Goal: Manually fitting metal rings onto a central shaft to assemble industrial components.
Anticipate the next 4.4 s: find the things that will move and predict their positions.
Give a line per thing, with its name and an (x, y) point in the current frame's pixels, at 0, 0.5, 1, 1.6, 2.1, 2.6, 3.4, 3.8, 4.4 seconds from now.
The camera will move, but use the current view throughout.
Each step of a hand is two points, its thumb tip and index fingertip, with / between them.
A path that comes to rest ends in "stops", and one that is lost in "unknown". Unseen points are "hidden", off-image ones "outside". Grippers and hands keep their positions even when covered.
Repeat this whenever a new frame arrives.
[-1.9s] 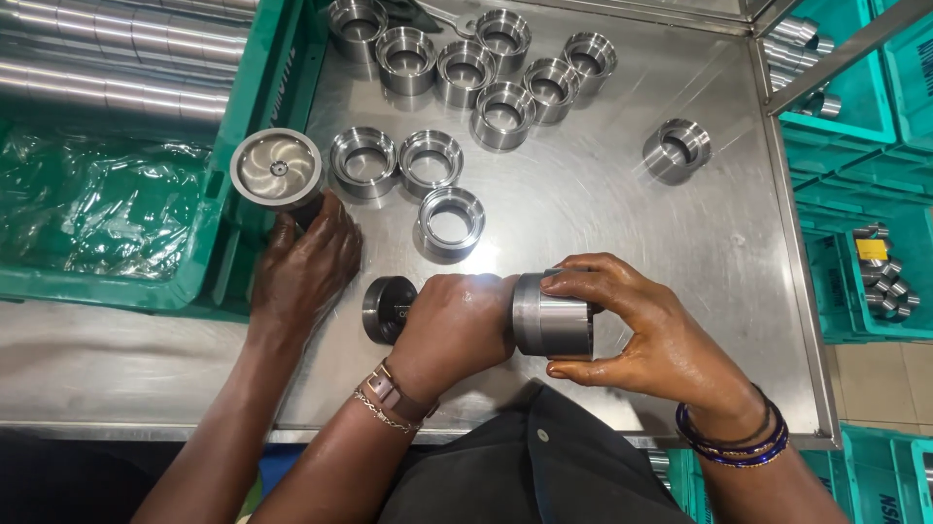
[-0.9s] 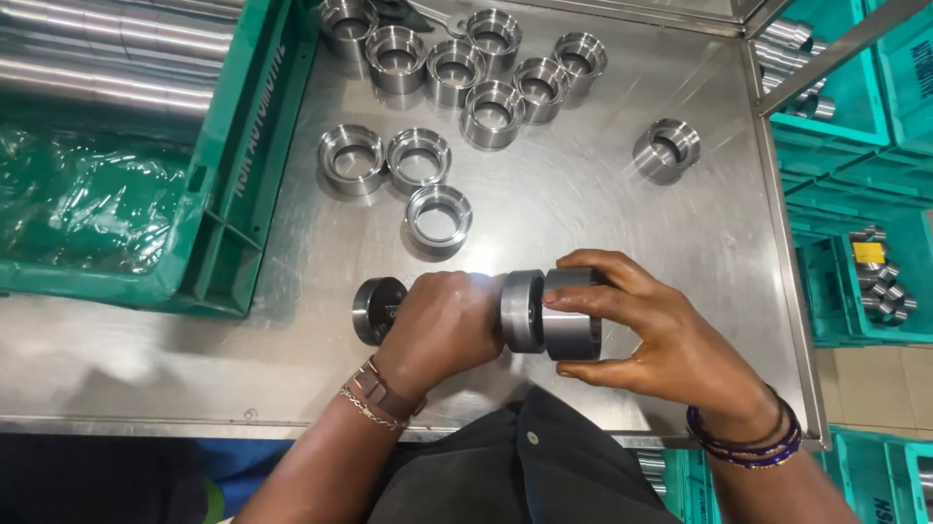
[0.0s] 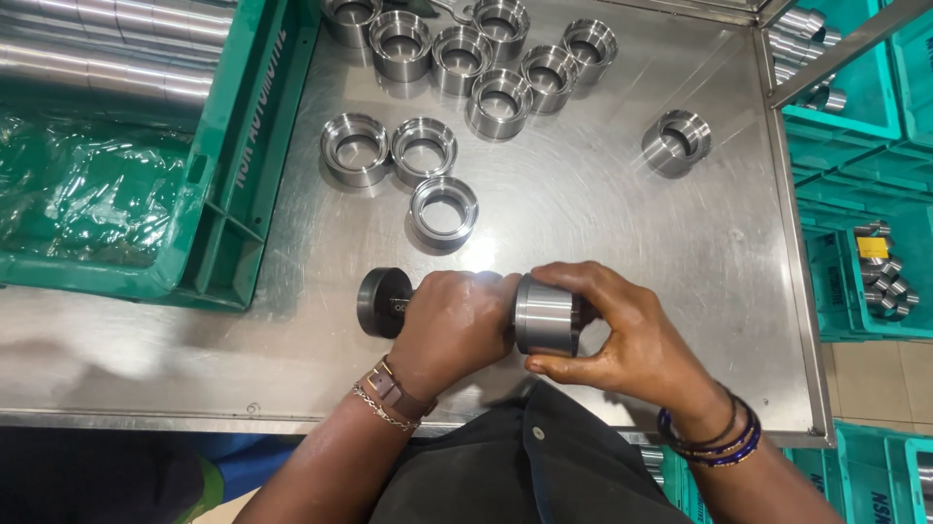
double-ended steel plug gauge shaft: (449, 307) (415, 258) (439, 253) (414, 269) (425, 266) (449, 281) (454, 287) (457, 290) (415, 234)
machined steel ring: (548, 316) (594, 285) (557, 291) (621, 161) (670, 81) stops
machined steel ring: (547, 77) (547, 77) (547, 77) (547, 77) (547, 77) (615, 234) (576, 286) (556, 288) (557, 288)
left hand: (508, 319)/(515, 295) (426, 225)/(427, 224) (383, 192)/(389, 218) (467, 258)/(465, 251) (480, 268)/(467, 257) (481, 289)/(487, 257) (493, 297)/(523, 244) (492, 300)/(526, 249) (394, 174)/(395, 196)
right hand: (529, 369)/(535, 278) (576, 336)/(587, 247) (533, 339)/(549, 248) (590, 181)/(608, 130) (555, 97)/(574, 47) (593, 258)/(608, 192) (568, 344)/(565, 253) (544, 339)/(548, 252) (538, 337)/(555, 243)

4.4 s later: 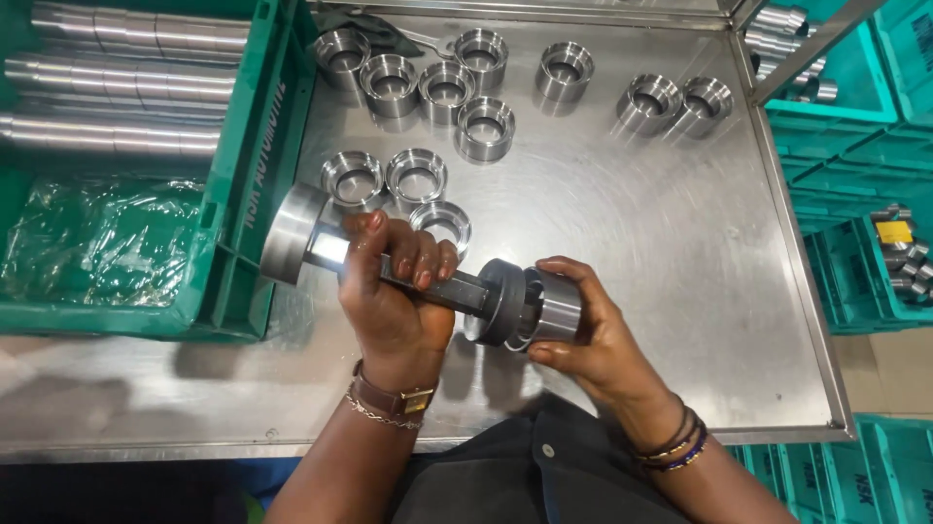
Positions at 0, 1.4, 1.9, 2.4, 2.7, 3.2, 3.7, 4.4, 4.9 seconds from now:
double-ended steel plug gauge shaft: (401, 272) (431, 297) (442, 302) (450, 310) (452, 315) (458, 321) (470, 327) (463, 328) (463, 330)
machined steel ring: (550, 310) (680, 147) stops
machined steel ring: (563, 71) (563, 71) (582, 284) (578, 298) (565, 306) (571, 316) (602, 314) (572, 324) (570, 329)
left hand: (378, 221)/(380, 240) (466, 284)/(455, 262) (480, 302)/(495, 262) (488, 305)/(512, 267) (494, 314)/(510, 275) (497, 323)/(523, 279) (503, 326)/(521, 284) (506, 331)/(526, 289) (507, 333)/(530, 291)
right hand: (529, 359)/(541, 268) (548, 129)/(576, 72) (568, 324)/(579, 247) (567, 353)/(556, 262) (551, 363)/(544, 269) (562, 374)/(551, 282) (592, 381)/(581, 292) (560, 391)/(547, 302) (565, 394)/(549, 305)

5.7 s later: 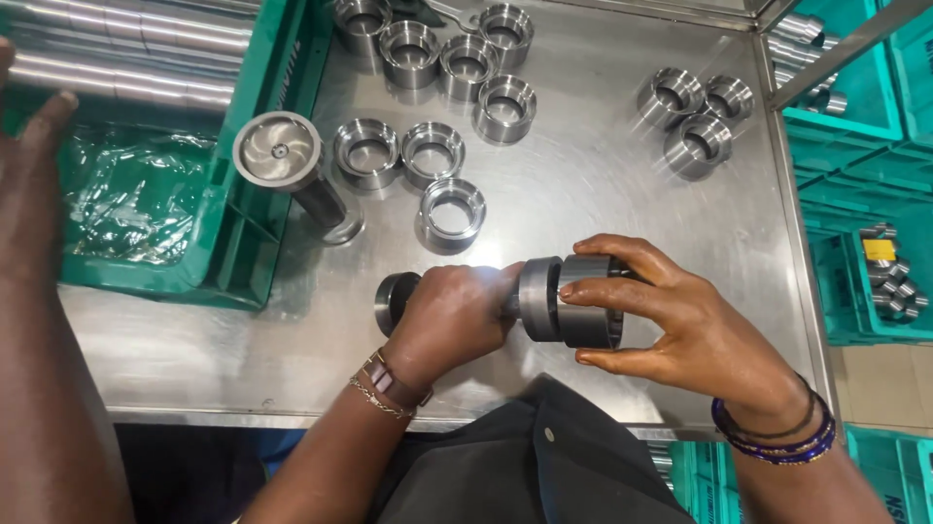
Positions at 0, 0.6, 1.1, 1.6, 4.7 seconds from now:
double-ended steel plug gauge shaft: (466, 303) (468, 305) (466, 286) (432, 253) (427, 237)
machined steel ring: (589, 301) (566, 308) (709, 279) (565, 299) hidden
machined steel ring: (504, 108) (504, 108) (504, 108) (504, 108) (584, 192)
left hand: (502, 308)/(524, 266) (503, 309)/(535, 271) (508, 288)/(511, 270) (414, 199)/(407, 211) (414, 224)/(425, 198)
right hand: (582, 364)/(570, 295) (556, 368)/(545, 290) (661, 344)/(715, 236) (536, 349)/(556, 252) (572, 235)/(592, 196)

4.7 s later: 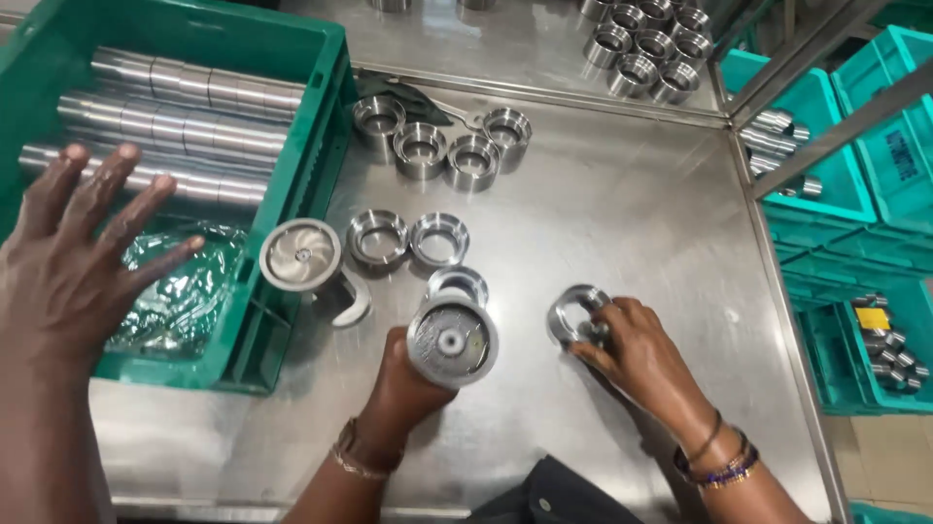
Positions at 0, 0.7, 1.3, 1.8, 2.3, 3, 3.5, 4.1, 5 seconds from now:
double-ended steel plug gauge shaft: (434, 357) (459, 425) (463, 426) (457, 400) (440, 405) (418, 403) (441, 408) (463, 417) (474, 422)
machined steel ring: (580, 317) (614, 461) (588, 478) (673, 438) (593, 470) (656, 287) (654, 275) stops
machined steel ring: (456, 290) (456, 290) (456, 290) (456, 290) (456, 290) (456, 290) (588, 394) (588, 419) (578, 448)
left hand: (422, 344)/(433, 319) (495, 426)/(517, 386) (502, 426)/(523, 389) (503, 391)/(497, 381) (424, 354)/(415, 368) (462, 390)/(450, 378) (494, 419)/(491, 378) (502, 419)/(510, 396) (521, 424)/(538, 387)
right hand: (571, 353)/(588, 315) (588, 479)/(578, 380) (559, 488)/(549, 391) (619, 458)/(636, 357) (543, 487)/(555, 383) (583, 323)/(599, 292) (572, 451)/(573, 365) (576, 479)/(568, 385) (559, 500)/(556, 407)

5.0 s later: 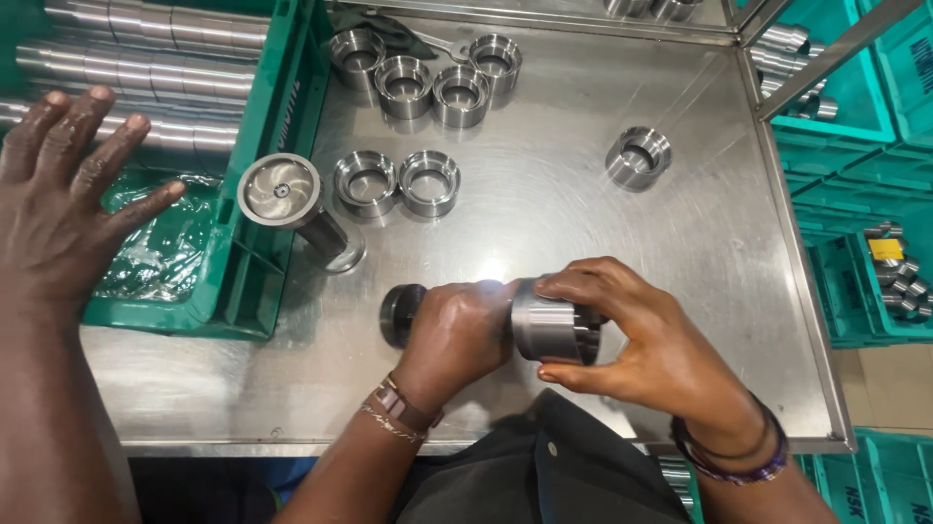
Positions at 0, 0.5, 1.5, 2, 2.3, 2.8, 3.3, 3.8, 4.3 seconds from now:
double-ended steel plug gauge shaft: (464, 317) (435, 303) (419, 276) (389, 283) (403, 309) (442, 303) (450, 313) (451, 315) (476, 321)
machined steel ring: (561, 325) (737, 302) (549, 312) (660, 207) (670, 199) stops
machined steel ring: (429, 182) (429, 182) (429, 182) (429, 182) (429, 182) (580, 297) (588, 307) (559, 319) (576, 335)
left hand: (510, 317)/(526, 281) (482, 311)/(484, 278) (392, 225)/(391, 230) (444, 259)/(426, 244) (456, 297)/(450, 272) (499, 311)/(497, 265) (491, 314)/(509, 280) (497, 318)/(516, 278) (522, 320)/(544, 285)
right hand: (544, 376)/(541, 290) (671, 368)/(714, 257) (514, 360)/(536, 269) (623, 236)/(661, 181) (447, 246)/(442, 189) (563, 343)/(562, 262) (569, 366)/(573, 261) (545, 377)/(541, 283) (561, 392)/(560, 295)

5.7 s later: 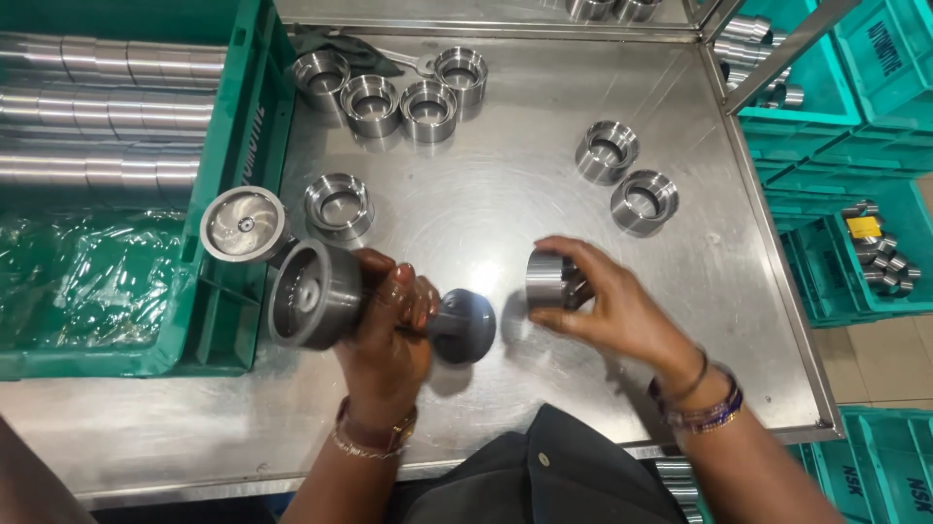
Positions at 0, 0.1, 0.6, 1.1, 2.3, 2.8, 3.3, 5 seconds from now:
double-ended steel plug gauge shaft: (394, 311) (383, 315) (391, 322) (431, 323) (443, 356) (412, 327) (415, 317) hidden
machined steel ring: (554, 282) (560, 257) (574, 180) (574, 180) (574, 180) (574, 180) (574, 180) hidden
machined steel ring: (338, 205) (338, 205) (338, 205) (584, 300) (536, 353) (602, 318) (550, 342) (607, 24)
left hand: (404, 277)/(386, 267) (413, 284)/(396, 276) (440, 305)/(435, 293) (485, 324)/(476, 301) (497, 356)/(502, 325) (446, 293)/(431, 274) (397, 276)/(384, 263) unknown
right hand: (534, 322)/(539, 245) (543, 283)/(554, 216) (379, 244)/(370, 191) (545, 336)/(556, 268) (520, 409)/(516, 313) (577, 378)/(582, 279) (520, 395)/(535, 296) (604, 21)/outside

